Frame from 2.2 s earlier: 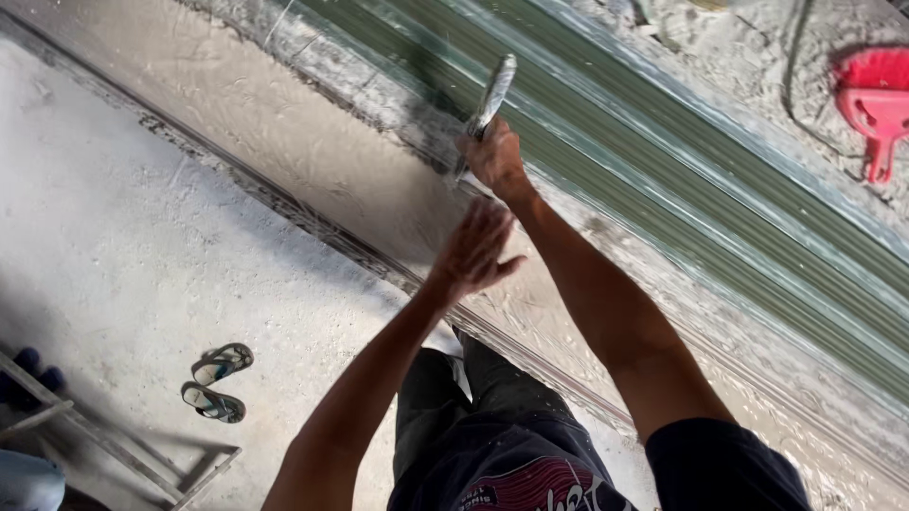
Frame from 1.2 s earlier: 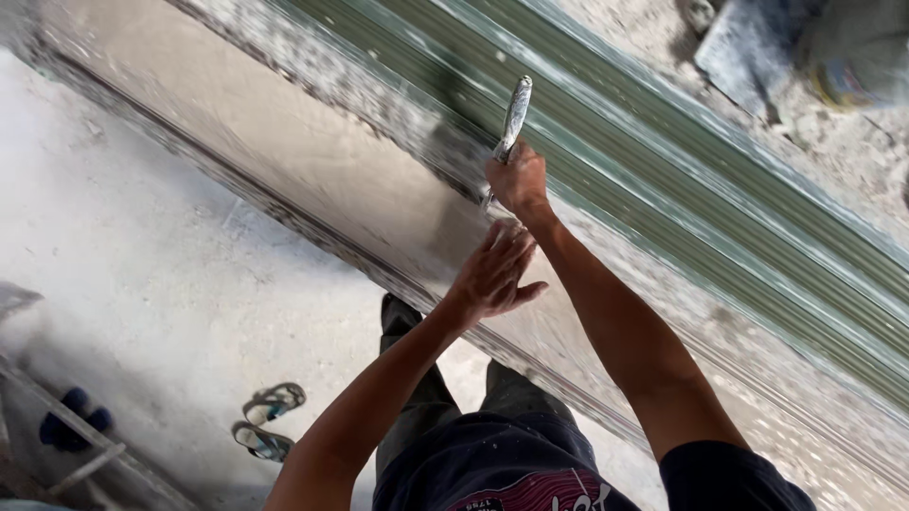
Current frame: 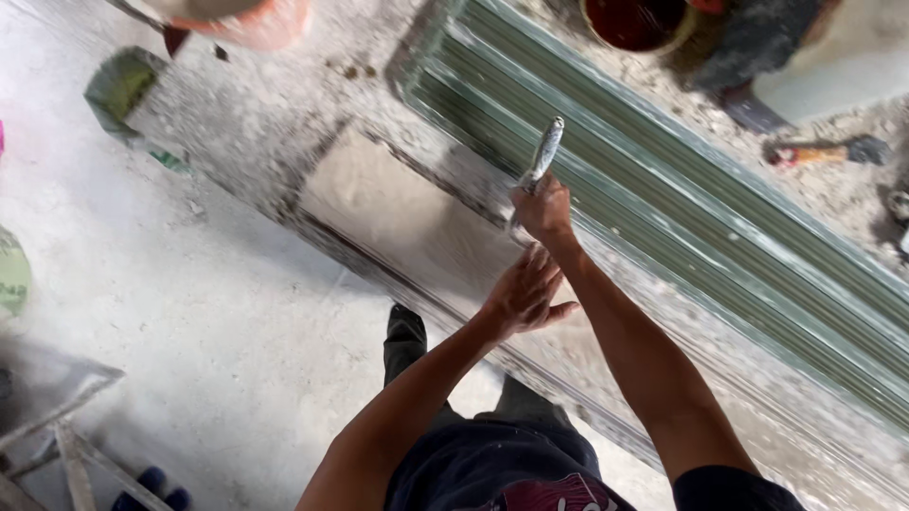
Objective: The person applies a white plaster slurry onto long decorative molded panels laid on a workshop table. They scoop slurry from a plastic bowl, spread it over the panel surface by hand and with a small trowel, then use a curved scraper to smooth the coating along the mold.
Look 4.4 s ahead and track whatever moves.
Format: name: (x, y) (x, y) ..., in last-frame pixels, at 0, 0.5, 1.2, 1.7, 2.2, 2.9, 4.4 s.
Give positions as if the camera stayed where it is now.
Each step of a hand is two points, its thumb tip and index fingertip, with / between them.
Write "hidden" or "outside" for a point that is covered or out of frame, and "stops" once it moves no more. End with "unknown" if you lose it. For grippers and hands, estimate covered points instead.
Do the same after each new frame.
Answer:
small plaster-coated trowel: (537, 170) (379, 40) (306, 151) (321, 182) (406, 57) hidden (363, 10)
left hand: (577, 306)/(562, 257) (391, 169)/(368, 141) (270, 154)/(272, 161) (260, 179)/(276, 188) (282, 193)/(287, 200) (6, 57)/(12, 61) (280, 381)/(234, 354)
right hand: (515, 185)/(528, 178) (358, 60)/(362, 56) (346, 149)/(325, 159) (339, 169)/(327, 181) (433, 42)/(423, 57) (479, 115)/(483, 115) (476, 334)/(497, 291)

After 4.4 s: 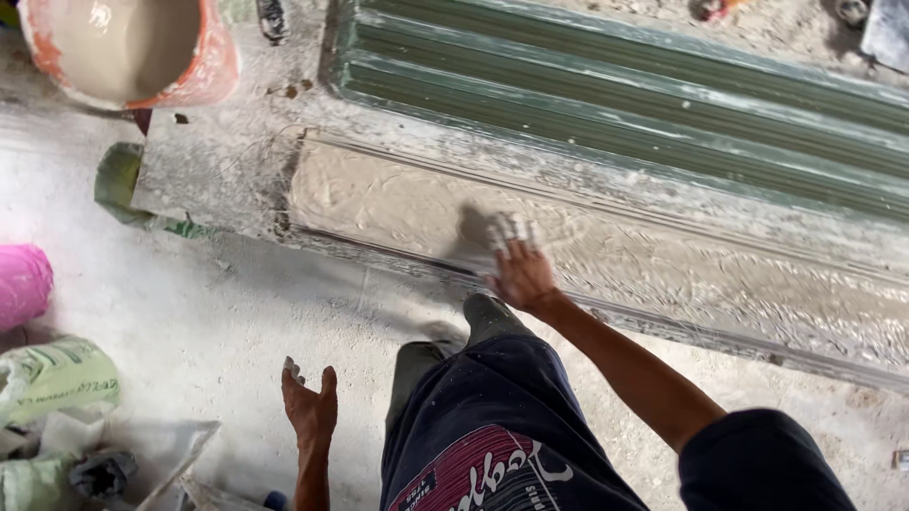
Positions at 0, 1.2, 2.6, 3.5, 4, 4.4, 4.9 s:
left hand: (329, 370)/(283, 361) (545, 400)/(514, 387) (394, 389)/(367, 379) (685, 395)/(656, 370) (804, 425)/(775, 400) (829, 447)/(804, 422) outside/(900, 432)
right hand: (483, 274)/(490, 230) (633, 366)/(637, 325) (373, 227)/(370, 183) (742, 341)/(756, 301) outside outside outside

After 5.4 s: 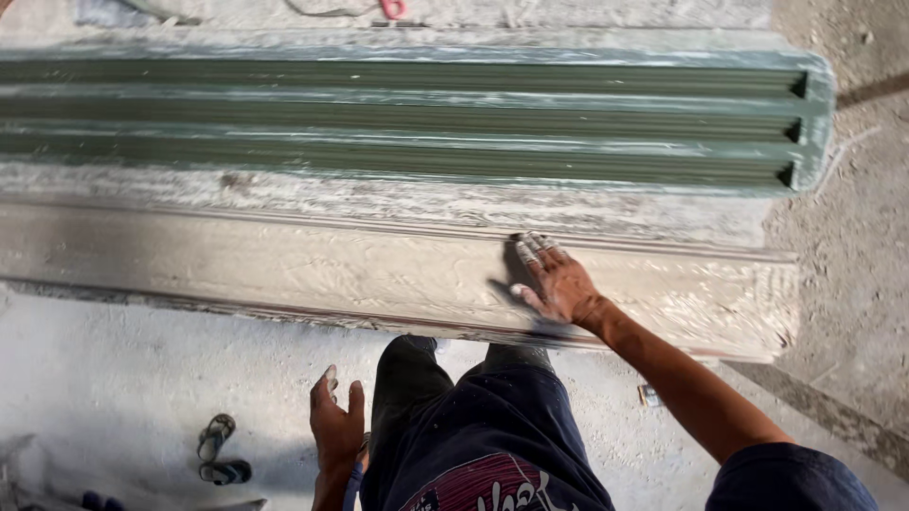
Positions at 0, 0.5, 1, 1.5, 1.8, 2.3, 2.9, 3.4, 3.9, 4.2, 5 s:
left hand: (355, 385)/(330, 368) (269, 368)/(246, 357) (133, 405)/(112, 405) (1, 384)/outside outside (18, 409)/(6, 419) (64, 372)/(52, 369) (141, 334)/(124, 324) (315, 318)/(297, 297) (334, 311)/(313, 293) (345, 310)/(331, 291)
right hand: (518, 288)/(523, 243) (301, 258)/(312, 209) (102, 231)/(105, 186) outside outside outside (160, 194)/(170, 188) (345, 219)/(351, 204) (540, 250)/(539, 239) (659, 267)/(651, 250) (813, 300)/(812, 305)

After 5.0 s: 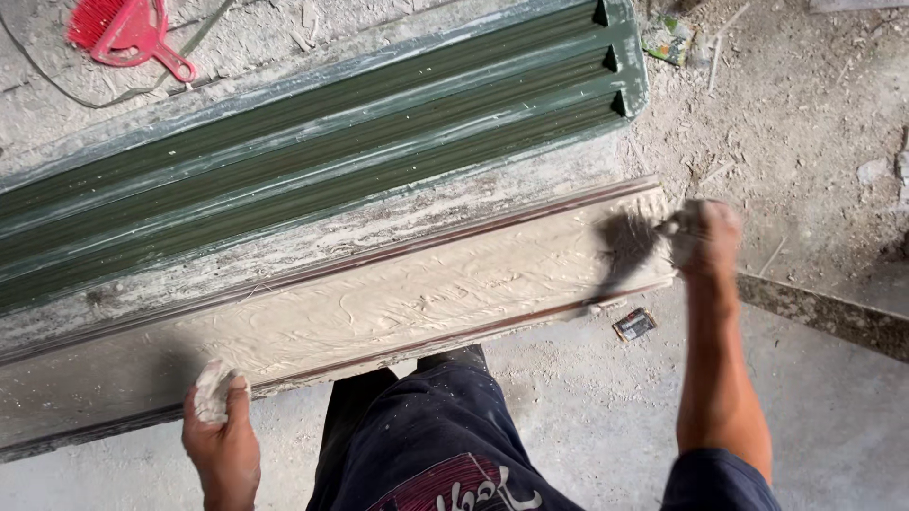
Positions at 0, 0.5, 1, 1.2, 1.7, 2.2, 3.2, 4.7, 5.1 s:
left hand: (238, 381)/(221, 366) (263, 393)/(248, 376) (230, 420)/(211, 404) (199, 427)/(184, 413) outside outside outside outside outside
right hand: (692, 203)/(692, 209) (603, 252)/(628, 208) (454, 314)/(464, 261) (361, 339)/(367, 286) (130, 371)/(126, 323) outside outside outside outside

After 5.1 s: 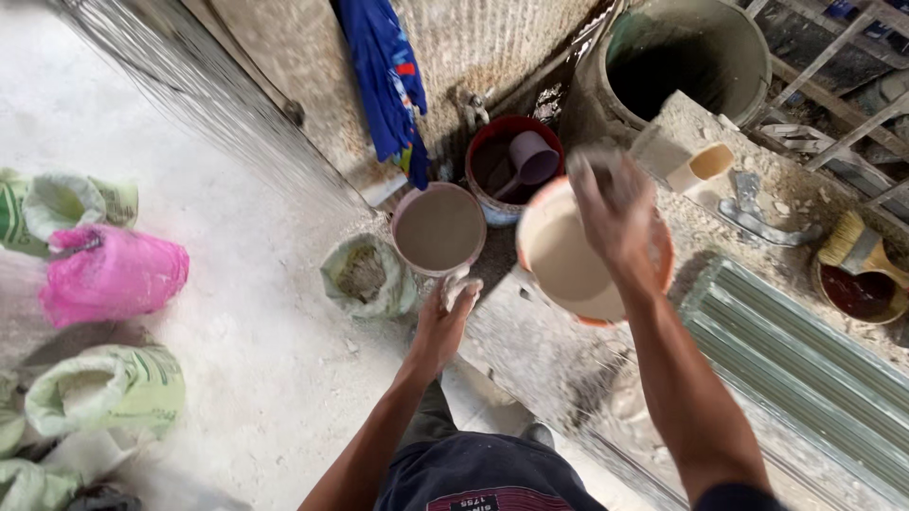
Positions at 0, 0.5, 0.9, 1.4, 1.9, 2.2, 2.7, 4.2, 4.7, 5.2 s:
small wire loop: hidden hidden outside (473, 240) (573, 421) (582, 423) hidden hidden hidden hidden
left hand: (468, 289)/(467, 272) (391, 235)/(397, 223) (408, 238)/(415, 228) (447, 262)/(449, 245) (559, 436)/(553, 428) (588, 436)/(575, 421) (567, 414)/(554, 399) (575, 381)/(563, 357) (616, 403)/(574, 366) (618, 379)/(578, 390)
right hand: (584, 168)/(582, 168) outside outside (467, 276)/(458, 271) (609, 433)/(600, 414) (592, 445)/(586, 441) (550, 424)/(550, 384) (618, 400)/(618, 388) (648, 433)/(684, 422) (567, 425)/(593, 396)

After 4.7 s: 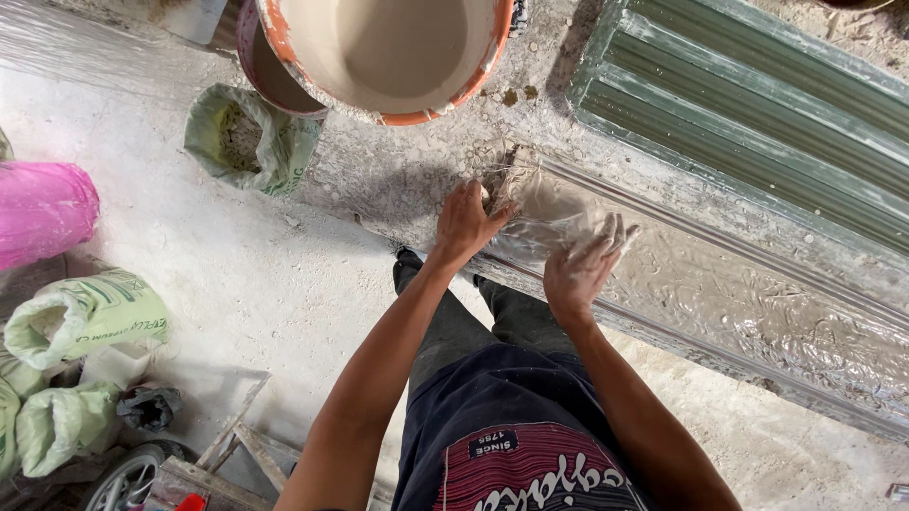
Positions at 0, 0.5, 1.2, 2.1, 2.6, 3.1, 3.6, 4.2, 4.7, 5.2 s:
orange plastic slurry bucket: (385, 45) (385, 45) (385, 45) (385, 45) (385, 45) outside (371, 69) (364, 90) (328, 76) (349, 86)
left hand: (524, 203)/(479, 173) (523, 174)/(479, 200) (501, 239)/(468, 189) (466, 208)/(481, 188) (356, 179)/(358, 191) (390, 58)/(376, 81) (361, 154)/(352, 135) (321, 106)/(324, 111) (289, 87)/(302, 86) (306, 100)/(310, 89)
right hand: (564, 228)/(606, 205) (476, 242)/(506, 202) (539, 264)/(571, 222) (478, 209)/(472, 195) (425, 145)/(427, 130) (507, 148)/(503, 170) (430, 63)/(456, 69) (410, 135)/(399, 113) (438, 135)/(431, 114) (436, 140)/(429, 118)

